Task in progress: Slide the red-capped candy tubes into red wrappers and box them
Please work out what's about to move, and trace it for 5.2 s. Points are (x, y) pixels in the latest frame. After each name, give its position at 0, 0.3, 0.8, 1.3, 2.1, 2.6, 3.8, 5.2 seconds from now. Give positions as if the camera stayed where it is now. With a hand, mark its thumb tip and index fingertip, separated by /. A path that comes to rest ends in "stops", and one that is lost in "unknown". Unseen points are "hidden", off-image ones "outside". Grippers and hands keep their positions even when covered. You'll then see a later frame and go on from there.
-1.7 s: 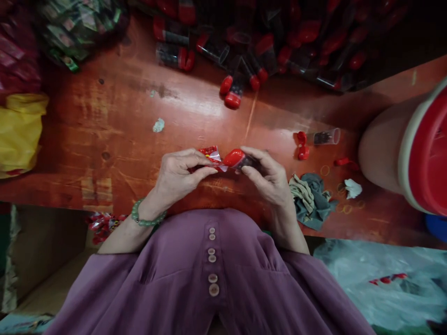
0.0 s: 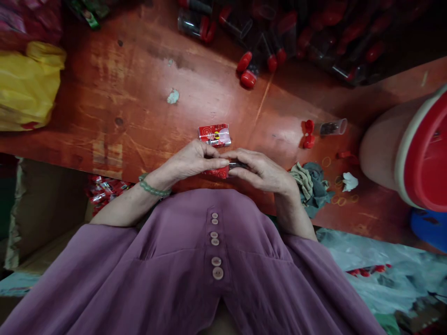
red-capped candy tube: (229, 167) (225, 160) (211, 151) (206, 146) (205, 139) (195, 141) hidden hidden
red candy wrapper: (217, 169) (205, 155) (188, 141) (177, 130) (183, 123) (178, 129) hidden hidden
red-capped candy tube: (249, 76) (249, 76) (249, 76) (249, 76) (249, 76) (249, 76) (249, 76) (236, 93)
left hand: (230, 164)/(224, 167) (205, 155)/(215, 151) (207, 149)/(206, 148) (195, 137)/(194, 142) (204, 138)/(203, 147) (194, 137)/(192, 138) unknown
right hand: (227, 172)/(216, 162) (225, 159)/(216, 151) (211, 152)/(205, 141) (210, 155)/(204, 140) (202, 149)/(206, 136) (195, 155)/(200, 139) (220, 147)/(216, 135) (232, 97)/(228, 83)

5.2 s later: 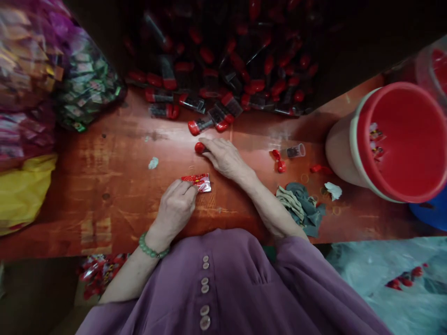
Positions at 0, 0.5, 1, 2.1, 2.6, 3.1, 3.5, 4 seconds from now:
red-capped candy tube: (205, 149) (221, 171) (225, 200) (214, 204) (199, 198) (188, 195) (179, 194) (176, 187)
red candy wrapper: (197, 182) (196, 184) (199, 188) (205, 203) (186, 191) (167, 188) (161, 189) (168, 175)
left hand: (196, 190)/(197, 196) (196, 190)/(198, 197) (202, 195)/(204, 195) (205, 207)/(214, 204) (188, 204)/(187, 187) (181, 189)/(182, 189) (182, 190)/(184, 184) (178, 182)/(187, 179)
right hand: (203, 153)/(198, 143) (219, 172)/(215, 158) (224, 186)/(217, 184) (209, 197)/(206, 196) (205, 191)/(195, 185) (198, 202)/(195, 190) (192, 203)/(190, 190) (187, 195)/(191, 185)

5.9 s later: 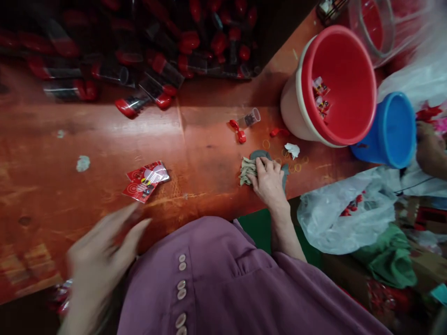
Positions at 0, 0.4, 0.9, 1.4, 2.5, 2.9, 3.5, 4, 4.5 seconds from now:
red-capped candy tube: hidden hidden hidden hidden (173, 146) (191, 164) (157, 178) (147, 216) (147, 216)
red candy wrapper: hidden hidden hidden (149, 175) (144, 169) (142, 170) (119, 182) (132, 194) (142, 190)
grey-green rag: (260, 171) (269, 171) (245, 180) stops
left hand: (143, 227)/(143, 202) (249, 174)/(252, 164) (215, 183)/(210, 189) (154, 188)/(147, 178) (140, 182)/(147, 183) (131, 183)/(140, 186) (109, 186)/(116, 198) (136, 196)/(139, 208) (149, 196)/(154, 207)
right hand: (247, 171)/(253, 157) (254, 169)/(251, 169) (238, 146)/(238, 150) (146, 94)/(142, 95) (177, 150)/(176, 139) (196, 166)/(196, 161) (171, 175)/(177, 167) (130, 195)/(132, 191) (129, 197)/(152, 194)

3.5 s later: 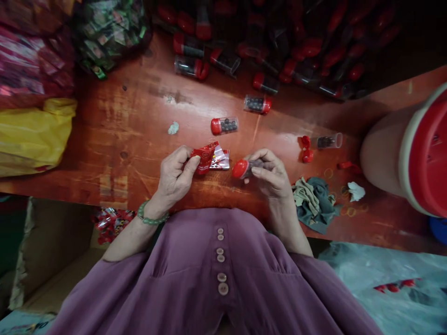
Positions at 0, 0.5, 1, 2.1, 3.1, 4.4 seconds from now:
red-capped candy tube: (248, 167) (231, 196) (231, 196) (231, 196) (242, 171) (231, 175)
red candy wrapper: (205, 155) (211, 170) (218, 170) (216, 170) (216, 177) (217, 184)
left hand: (199, 156)/(196, 167) (214, 173)/(207, 183) (223, 178)/(216, 187) (222, 173)/(221, 175) (225, 184)/(219, 179) (231, 192)/(230, 189)
right hand: (253, 169)/(253, 162) (213, 171)/(213, 168) (211, 172)/(224, 177) (222, 165)/(226, 168) (240, 172)/(241, 164) (225, 180)/(223, 172)

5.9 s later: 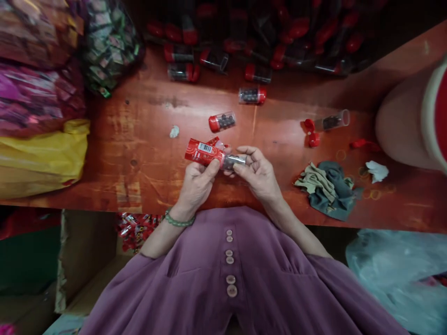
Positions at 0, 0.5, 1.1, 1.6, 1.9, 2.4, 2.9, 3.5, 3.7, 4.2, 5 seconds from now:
red-capped candy tube: (230, 160) (222, 160) (210, 158) (208, 164) (144, 202) hidden hidden hidden hidden hidden hidden
red candy wrapper: (212, 167) (193, 146) (186, 150) (204, 164) (144, 201) hidden hidden hidden hidden hidden hidden
red-capped candy tube: (222, 122) (222, 122) (222, 122) (222, 122) (222, 122) (222, 122) (222, 122) (224, 122) (235, 128) (234, 153) (244, 162)
red candy wrapper: hidden hidden hidden hidden (208, 152) (208, 152) (219, 156) (215, 151) (216, 150) (218, 148) (223, 164)
right hand: (234, 166)/(237, 153) (218, 165)/(221, 158) (212, 166)/(206, 152) (213, 178)/(215, 164) (216, 176)/(213, 164) (222, 157)/(215, 154) (223, 150)/(219, 149) (219, 130)/(214, 118) (237, 130)/(227, 121) (232, 158)/(225, 149) (238, 169)/(228, 162)

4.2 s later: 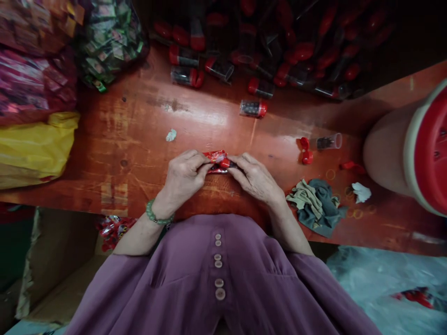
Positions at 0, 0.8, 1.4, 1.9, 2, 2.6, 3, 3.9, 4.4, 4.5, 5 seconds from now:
red-capped candy tube: (231, 164) (240, 175) (230, 176) (227, 174) (226, 173) (224, 169) (207, 167) (205, 164) (195, 162) (194, 162) (183, 177)
red candy wrapper: (215, 158) (219, 177) (215, 178) (214, 176) (213, 175) (196, 163) (173, 158) (176, 150) (175, 149) (177, 151) (176, 175)
left hand: (211, 162)/(211, 164) (216, 180)/(215, 179) (219, 183)/(222, 175) (219, 180)/(222, 173) (218, 179)/(221, 172) (194, 179)/(198, 164) (195, 162)/(199, 167) (197, 158)/(202, 161) (196, 158)/(201, 164) (194, 159)/(201, 164) (193, 186)/(202, 185)
right hand: (228, 169)/(222, 158) (233, 182)/(225, 172) (226, 181)/(214, 173) (223, 180)/(211, 171) (221, 179)/(211, 166) (217, 178)/(212, 161) (206, 178)/(206, 160) (203, 172)/(209, 159) (199, 179)/(205, 157) (200, 180)/(203, 156) (191, 196)/(191, 188)

